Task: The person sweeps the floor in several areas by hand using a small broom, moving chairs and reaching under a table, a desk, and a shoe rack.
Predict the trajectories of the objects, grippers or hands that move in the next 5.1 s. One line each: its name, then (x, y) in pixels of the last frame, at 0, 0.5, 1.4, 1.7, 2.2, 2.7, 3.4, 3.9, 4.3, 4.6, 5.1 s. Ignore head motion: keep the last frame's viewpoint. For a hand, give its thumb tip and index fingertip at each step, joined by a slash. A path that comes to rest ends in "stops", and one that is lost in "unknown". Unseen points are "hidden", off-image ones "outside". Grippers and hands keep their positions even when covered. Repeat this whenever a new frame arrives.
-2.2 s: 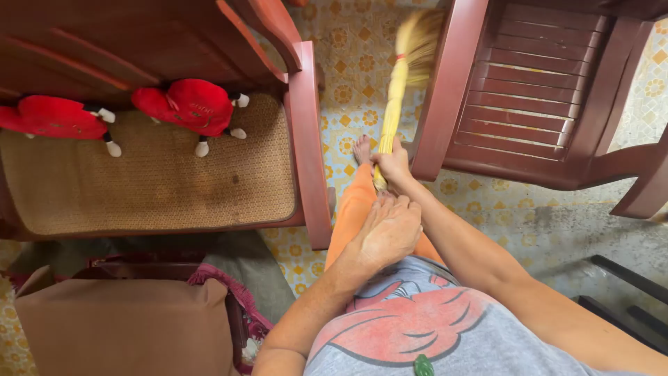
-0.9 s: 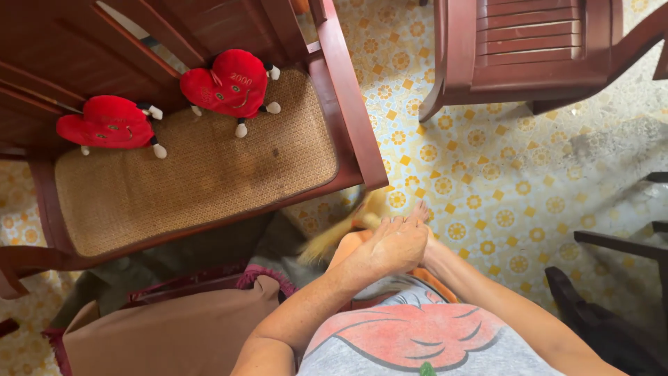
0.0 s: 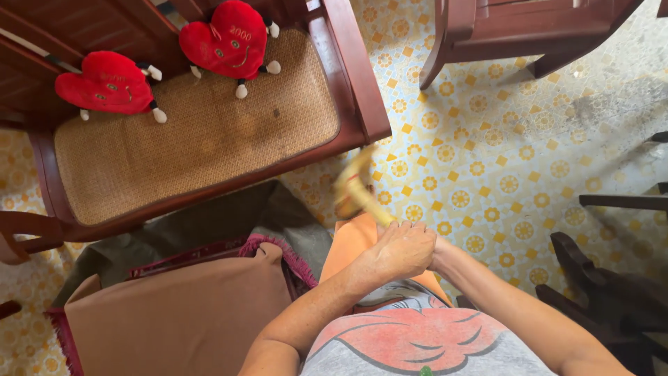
small straw broom: (358, 191) (442, 164) (487, 186) (458, 255) (592, 177) (507, 101) (527, 81) outside outside outside outside
left hand: (421, 253)/(423, 242) (410, 277)/(409, 268) (416, 254)/(439, 243) (433, 287)/(468, 281) (502, 224)/(526, 220) (542, 161)/(555, 145) (588, 92)/(592, 85) outside outside outside outside
right hand: (403, 238)/(399, 233) (423, 215)/(432, 209) (424, 244)/(434, 234) (423, 289)/(418, 282) (569, 207)/(555, 204) (514, 162)/(507, 158) (558, 140)/(548, 143) outside outside outside outside

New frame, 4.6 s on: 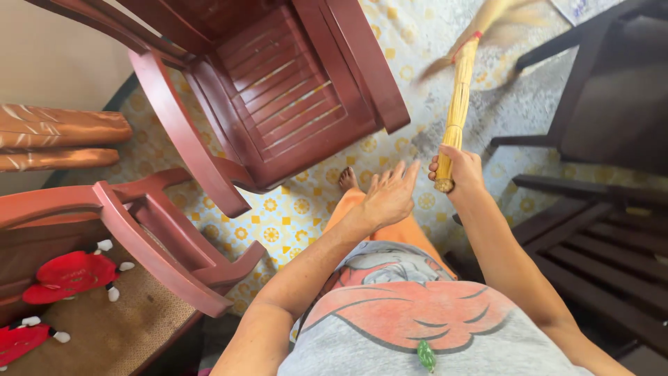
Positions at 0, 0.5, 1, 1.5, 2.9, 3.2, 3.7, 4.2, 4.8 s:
small straw broom: (466, 68) (396, 27) outside outside outside outside (223, 15) outside outside
reddish-brown wooden armchair: (280, 94) (280, 94) (280, 94) (280, 94) (256, 142) (261, 149) stops
left hand: (406, 198)/(416, 161) (426, 77)/(422, 30) outside outside outside outside outside outside outside
right hand: (443, 148)/(442, 150) (414, 39)/(417, 69) outside outside outside outside outside outside outside

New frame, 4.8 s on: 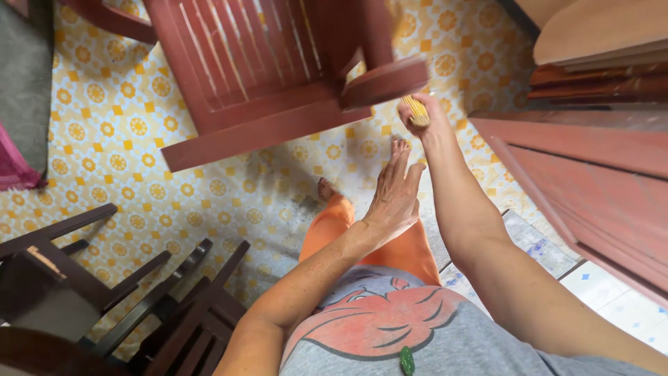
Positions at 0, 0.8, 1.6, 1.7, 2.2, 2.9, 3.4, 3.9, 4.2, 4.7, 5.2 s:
small straw broom: (414, 109) (288, 190) (10, 274) (8, 262) (80, 217) outside outside outside outside outside outside
left hand: (407, 191)/(420, 165) (262, 250)/(261, 230) (105, 225)/(98, 212) (74, 228)/(32, 215) (57, 252)/(28, 258) outside outside outside outside outside outside
right hand: (413, 94)/(405, 95) (292, 193)/(286, 194) (77, 257)/(89, 239) (73, 237)/(66, 223) (95, 212)/(101, 212) outside outside outside outside outside outside

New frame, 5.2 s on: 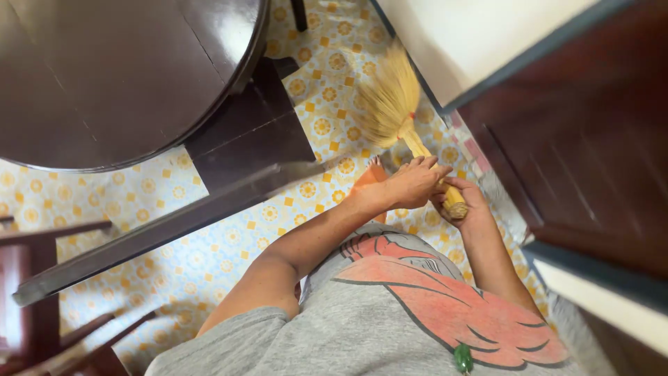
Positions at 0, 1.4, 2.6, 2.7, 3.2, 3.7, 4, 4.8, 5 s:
small straw broom: (409, 134) outside outside outside outside outside outside outside outside
left hand: (437, 200)/(449, 168) outside outside outside outside outside outside outside outside
right hand: (447, 177)/(438, 177) (372, 0)/(364, 9) outside outside outside outside outside outside outside

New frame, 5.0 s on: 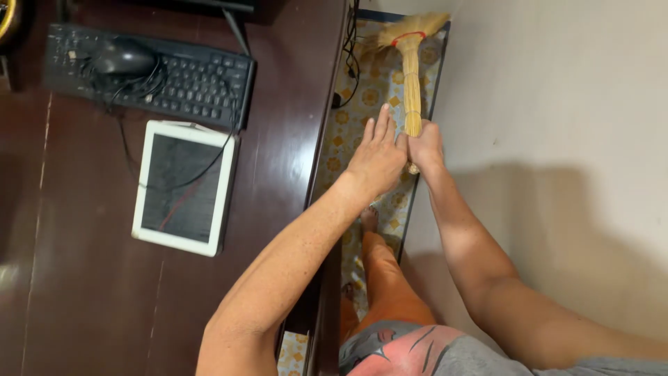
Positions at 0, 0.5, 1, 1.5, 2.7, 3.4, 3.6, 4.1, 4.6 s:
small straw broom: (410, 63) (364, 49) (432, 49) (426, 61) (392, 36) (348, 153) (377, 111) (418, 69) (424, 80)
left hand: (390, 157)/(396, 133) (398, 124)/(408, 87) (415, 129)/(421, 102) (411, 140)/(416, 117) (406, 143)/(410, 122) (395, 180)/(401, 162) (396, 184)/(402, 160) (410, 176)/(415, 153) (393, 198)/(397, 177)
right hand: (403, 132)/(410, 134) (380, 73)/(382, 56) (438, 79)/(445, 81) (432, 83)/(429, 85) (408, 75)/(411, 57) (386, 171)/(383, 170) (406, 149)/(406, 147) (428, 94)/(430, 95) (424, 117)/(429, 122)

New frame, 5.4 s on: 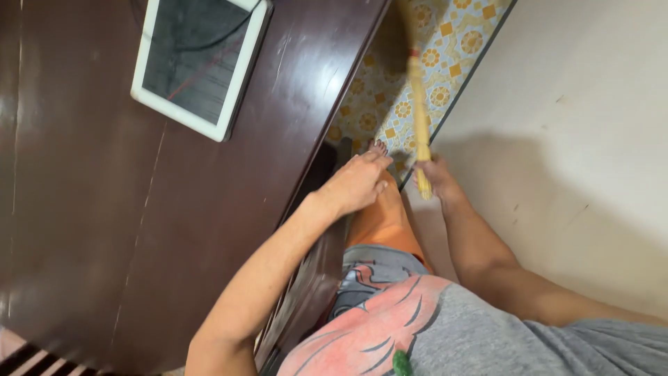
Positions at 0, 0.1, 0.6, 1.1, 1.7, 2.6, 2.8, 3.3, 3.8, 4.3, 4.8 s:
small straw broom: (415, 75) (431, 98) (358, 154) (486, 192) (482, 187) (363, 261) (348, 272) (326, 295) (318, 294) (284, 253) (295, 228)
dark wooden slat-back dining chair: (311, 277) (316, 267) (322, 265) (432, 252) (438, 230) (334, 251) (315, 263) (378, 265) (352, 257) (329, 250) (329, 250)
left hand: (383, 185)/(388, 160) (376, 186)/(380, 165) (323, 191)/(336, 174) (442, 235)/(448, 209) (444, 232)/(432, 246) (312, 257)/(332, 269) (292, 277)/(311, 288) (368, 283)/(382, 276) unknown
right hand: (411, 161)/(410, 161) (406, 168)/(408, 168) (366, 175)/(363, 172) (472, 167)/(466, 166) (458, 199)/(456, 203) (361, 289)/(360, 289) (334, 274)/(332, 276) (319, 279)/(317, 281) (324, 281)/(318, 274) (289, 298)/(290, 291) (292, 262)/(300, 255)

